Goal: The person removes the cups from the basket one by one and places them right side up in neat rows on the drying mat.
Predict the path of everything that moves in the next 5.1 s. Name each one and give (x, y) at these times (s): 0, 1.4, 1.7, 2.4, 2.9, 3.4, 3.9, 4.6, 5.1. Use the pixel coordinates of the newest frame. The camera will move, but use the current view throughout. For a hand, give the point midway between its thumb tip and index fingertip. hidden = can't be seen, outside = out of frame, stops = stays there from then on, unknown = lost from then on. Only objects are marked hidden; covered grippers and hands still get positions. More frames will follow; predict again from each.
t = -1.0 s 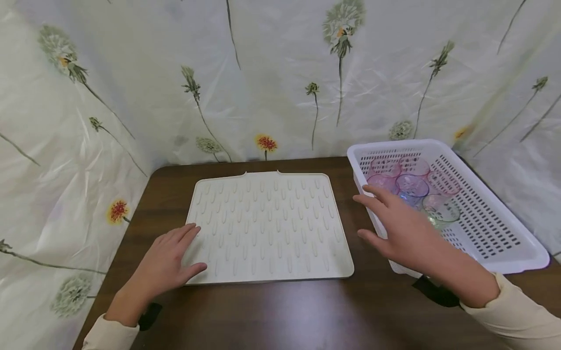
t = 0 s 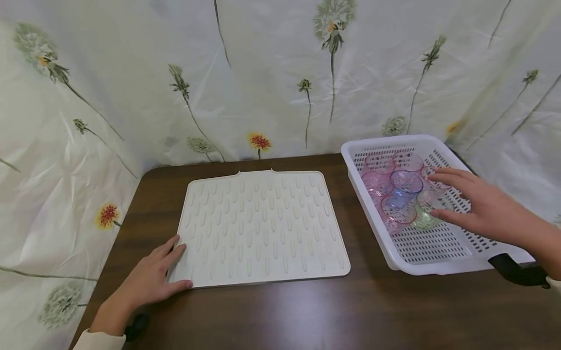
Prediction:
green translucent cup: (430, 209) (430, 209) (430, 209) (430, 209) (428, 210) (442, 207) (447, 190) (441, 176) (417, 167)
right hand: (434, 198) (441, 200) (437, 200) (432, 203) (430, 204) (446, 199) (449, 182) (443, 169) (423, 162)

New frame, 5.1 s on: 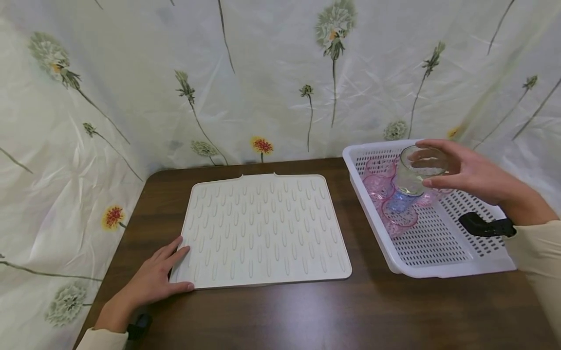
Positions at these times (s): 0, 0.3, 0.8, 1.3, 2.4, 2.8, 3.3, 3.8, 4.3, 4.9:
green translucent cup: (416, 170) (402, 164) (367, 162) (329, 163) (267, 173) (251, 180) (228, 186) (223, 187) (218, 187) (217, 190)
right hand: (423, 165) (409, 160) (373, 156) (335, 159) (278, 167) (261, 176) (240, 181) (237, 182) (232, 182) (231, 185)

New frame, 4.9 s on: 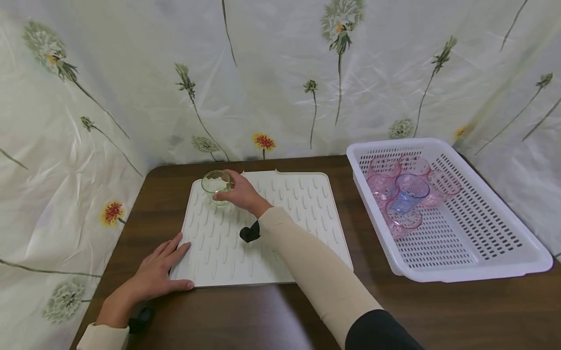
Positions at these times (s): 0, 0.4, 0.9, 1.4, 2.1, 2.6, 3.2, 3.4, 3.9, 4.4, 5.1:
right hand: (232, 182) (229, 183) (228, 183) (227, 183) (248, 162) (268, 152) (312, 177) (334, 176) (387, 172) (414, 195) (419, 209)

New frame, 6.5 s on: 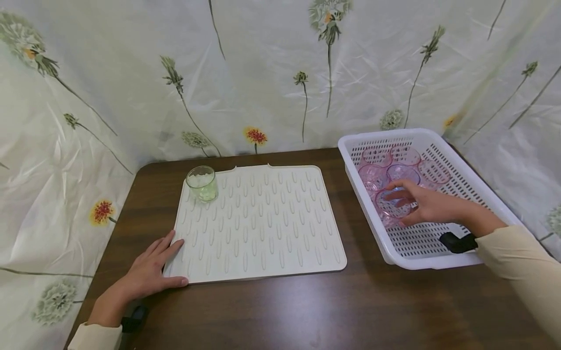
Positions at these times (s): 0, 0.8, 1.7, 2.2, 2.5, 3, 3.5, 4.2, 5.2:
pink translucent cup: (392, 207) (390, 209) (399, 165) (389, 159) (379, 156) (343, 146) (295, 146) (261, 157) (243, 174)
right hand: (397, 206) (395, 206) (405, 162) (397, 155) (386, 152) (349, 142) (306, 141) (273, 150) (255, 168)

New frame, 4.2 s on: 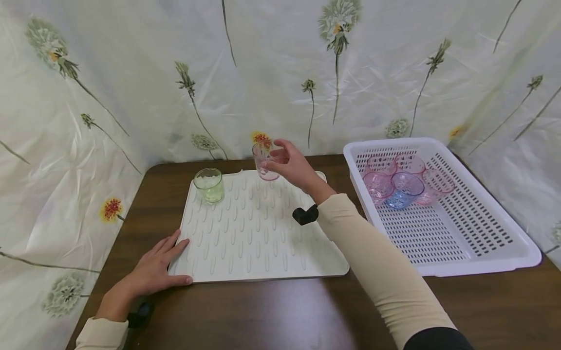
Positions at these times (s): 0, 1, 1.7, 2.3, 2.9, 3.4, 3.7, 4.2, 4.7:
pink translucent cup: (268, 160) (250, 177) (243, 181) stops
right hand: (279, 154) (261, 171) (257, 180) (255, 179) (260, 181) (288, 163) (304, 159) (361, 162) (403, 173)

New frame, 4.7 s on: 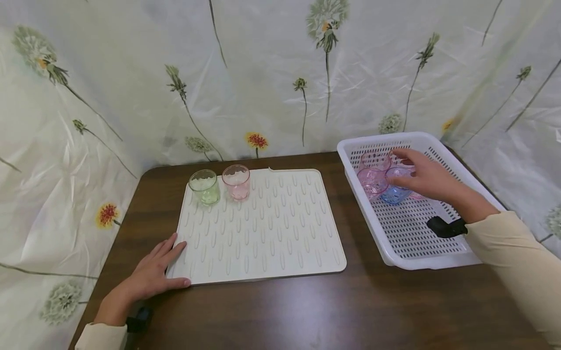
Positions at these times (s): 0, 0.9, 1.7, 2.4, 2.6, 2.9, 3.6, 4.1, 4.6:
pink translucent cup: (427, 180) (425, 180) (428, 196) (428, 203) (427, 203) (427, 202) (446, 179) (440, 162) (428, 154)
right hand: (397, 168) (429, 170) (432, 187) (432, 197) (432, 198) (433, 199) (448, 175) (445, 160) (430, 152)

